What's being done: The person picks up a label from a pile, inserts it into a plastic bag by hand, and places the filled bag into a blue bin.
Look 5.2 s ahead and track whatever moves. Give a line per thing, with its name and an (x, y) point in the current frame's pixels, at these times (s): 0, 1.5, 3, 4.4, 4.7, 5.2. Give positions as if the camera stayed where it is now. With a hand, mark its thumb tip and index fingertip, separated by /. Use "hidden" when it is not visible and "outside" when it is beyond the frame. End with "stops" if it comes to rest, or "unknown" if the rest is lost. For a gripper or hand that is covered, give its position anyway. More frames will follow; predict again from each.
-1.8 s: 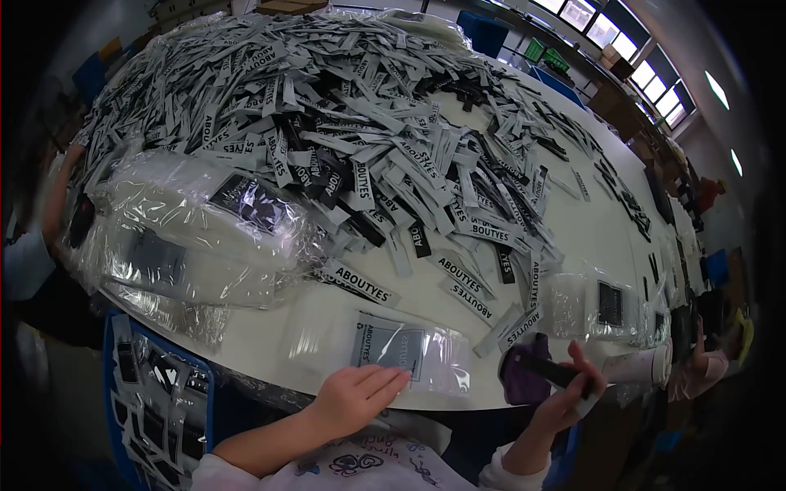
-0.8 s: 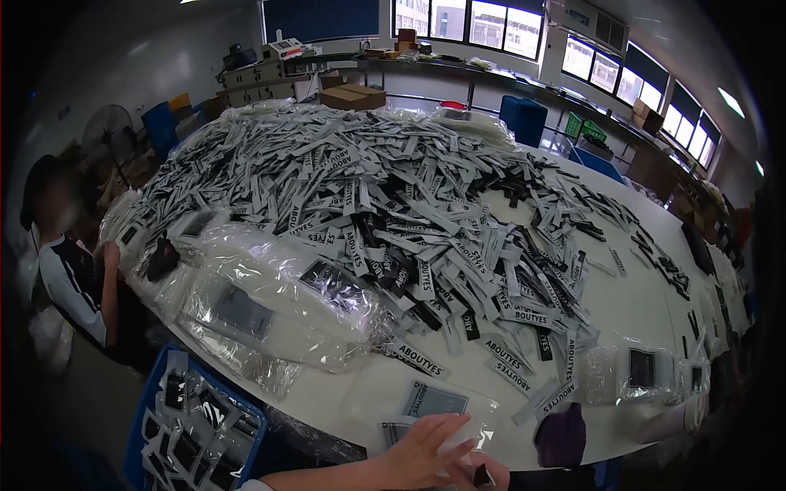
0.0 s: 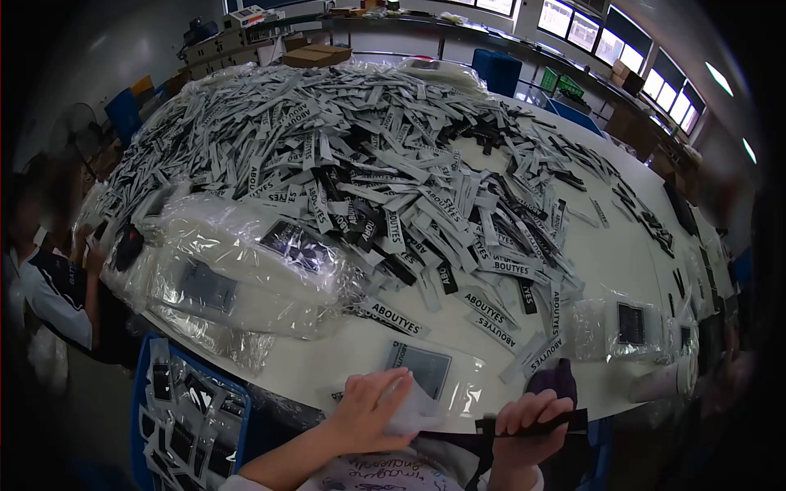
clear plastic bag with printed panel: (387, 405) (407, 421) hidden hidden hidden hidden
black and grey ABOUTYES label: hidden hidden (423, 290) (411, 437) (431, 438) (505, 419)
clear plastic bag with printed panel: (416, 368) (416, 368) (409, 375) (371, 411) (393, 429) (392, 415)
left hand: (415, 438)/(417, 385) (407, 429)/(411, 395) (407, 412)/(417, 389) (398, 456)/(392, 402) (401, 452)/(412, 407) (411, 444)/(412, 391)
right hand: (544, 431)/(530, 419) (431, 425)/(430, 408) (431, 311)/(438, 300) (387, 439)/(387, 423) (395, 445)/(403, 430) (521, 418)/(509, 418)

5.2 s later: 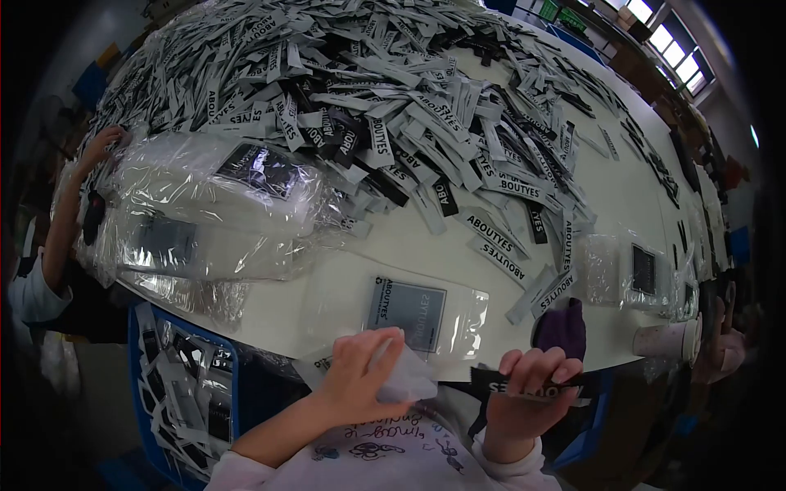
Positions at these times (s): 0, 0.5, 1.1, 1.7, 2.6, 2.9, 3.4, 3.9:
black and grey ABOUTYES label: (526, 387) (417, 375) hidden hidden hidden hidden hidden hidden
clear plastic bag with printed panel: (387, 374) (396, 387) (377, 376) (395, 391) (186, 353) hidden hidden hidden
black and grey ABOUTYES label: (387, 188) (387, 188) (387, 188) (387, 188) (391, 193) (499, 189) (543, 379) (523, 359)
clear plastic bag with printed panel: (407, 314) (407, 314) (407, 314) (407, 314) (407, 314) (407, 314) (409, 316) (427, 329)
left hand: (411, 403)/(409, 344) (414, 417)/(401, 338) (367, 396)/(382, 340) (383, 389)/(391, 374) (224, 373)/(215, 355) (328, 370)/(328, 355) (416, 375)/(431, 348) (445, 406)/(459, 359)
right hand: (546, 387)/(529, 385) (421, 401)/(442, 355) (403, 398)/(398, 378) (418, 387)/(414, 376) (409, 205)/(412, 193) (496, 187)/(494, 188) (527, 348)/(526, 352) (474, 359)/(500, 334)

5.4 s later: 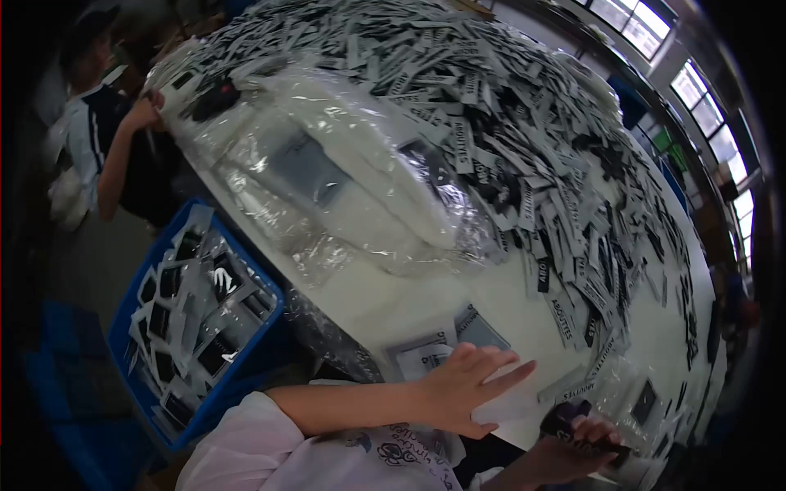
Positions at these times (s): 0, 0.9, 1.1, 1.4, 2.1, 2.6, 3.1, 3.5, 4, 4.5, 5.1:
black and grey ABOUTYES label: (587, 442) (550, 381) (565, 390) hidden hidden hidden hidden hidden hidden hidden hidden
clear plastic bag with printed panel: (448, 368) (478, 385) (483, 389) (488, 388) (495, 402) (439, 411) (269, 299) hidden hidden hidden hidden
black and grey ABOUTYES label: (562, 319) (562, 319) (562, 319) (562, 319) (562, 319) (562, 319) (562, 319) (562, 319) (569, 308) (561, 295) (552, 417)
clear plastic bag with printed panel: hidden hidden hidden hidden hidden hidden (402, 394) (422, 388) (412, 387) (398, 381) (430, 382)
left hand: (490, 423)/(531, 368) (494, 418)/(527, 355) (492, 423)/(528, 362) (487, 423)/(528, 368) (485, 409)/(496, 371) (413, 396)/(432, 391) (319, 371)/(327, 338) (442, 440)/(486, 407) (418, 415)/(439, 344) (418, 411)/(431, 345) (445, 417)/(476, 349)
right hand: (601, 438)/(603, 413) (517, 408)/(534, 380) (539, 406)/(577, 382) (496, 421)/(514, 404) (509, 410)/(516, 395) (469, 429)/(484, 414) (432, 426)/(449, 415) (449, 424)/(450, 419) (554, 318)/(564, 305) (553, 296)/(561, 302) (556, 406)/(552, 412)

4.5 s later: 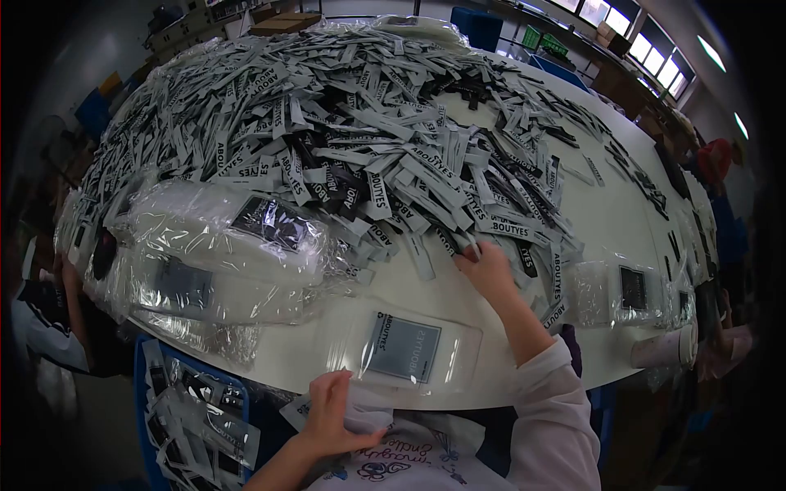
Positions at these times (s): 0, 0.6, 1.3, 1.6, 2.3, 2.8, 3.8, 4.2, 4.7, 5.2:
black and grey ABOUTYES label: (470, 249) (527, 367) (455, 399) (431, 405) hidden hidden hidden hidden hidden hidden
clear plastic bag with printed panel: (344, 415) (367, 405) (386, 417) (385, 419) (401, 411) (253, 457) (213, 457) (196, 454) hidden hidden
left hand: (383, 430)/(351, 373) (410, 424)/(385, 361) (434, 439)/(412, 367) (429, 443)/(415, 369) (404, 419)/(406, 393) (233, 446)/(233, 434) (209, 456)/(200, 468) (212, 455)/(197, 465) (383, 408)/(390, 391) (403, 385)/(412, 362)
right hand: (460, 256)/(474, 256) (522, 358)/(523, 364) (459, 402)/(456, 350) (448, 420)/(459, 389) (425, 403)/(432, 388) (322, 414)/(316, 407) (279, 418)/(271, 414) (335, 392)/(328, 386) (498, 262)/(503, 253) (531, 269)/(539, 259)

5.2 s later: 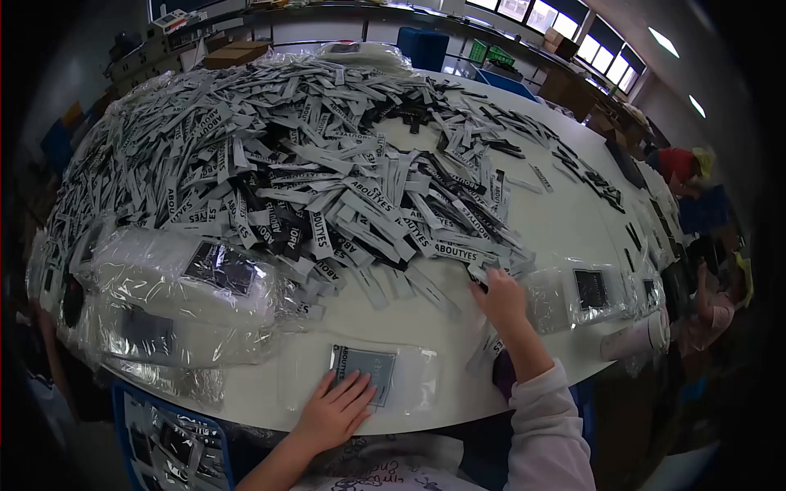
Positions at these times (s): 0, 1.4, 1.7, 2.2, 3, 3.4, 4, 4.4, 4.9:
black and grey ABOUTYES label: (479, 277) (496, 385) (420, 422) (405, 438) (388, 433) hidden hidden hidden hidden
clear plastic bag with printed panel: (362, 374) (352, 392) (364, 423) (366, 442) (361, 446) (364, 443) (365, 433) (329, 443) (168, 436)
left hand: (366, 412)/(371, 390) (368, 425)/(373, 417) (393, 442)/(386, 409) (377, 459)/(376, 416) (398, 467)/(364, 407) (384, 464)/(356, 397) (365, 440)/(360, 410) (309, 446)/(313, 437) (214, 468)/(191, 448)
right hand: (481, 286)/(488, 276) (469, 383)/(465, 390) (391, 429)/(397, 414) (382, 453)/(391, 436) (385, 442)/(377, 406) (385, 451)/(384, 434) (388, 432)/(387, 412) (355, 437)/(349, 423) (325, 240)/(304, 222)

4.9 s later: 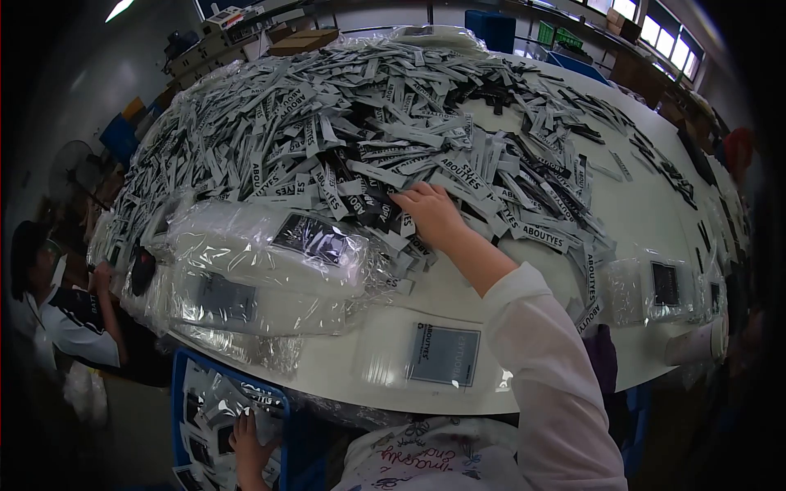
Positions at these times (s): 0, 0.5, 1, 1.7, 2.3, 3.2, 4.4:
black and grey ABOUTYES label: (399, 196) (571, 310) (553, 383) (473, 459) (526, 407) hidden (229, 419)
clear plastic bag with printed panel: (443, 355) (440, 351) (446, 360) (421, 425) (427, 421) (433, 414) (229, 418)
left hand: (269, 437)/(249, 416) (445, 405)/(457, 382) (456, 399)/(463, 380) (453, 462)/(465, 425) (450, 442)/(438, 386) (449, 444)/(438, 376) (203, 424)/(197, 407)
right hand: (416, 216)/(396, 196) (556, 299)/(565, 289) (553, 366)/(545, 375) (449, 453)/(453, 442) (552, 398)/(526, 408) (452, 436)/(464, 410) (521, 431)/(534, 419)

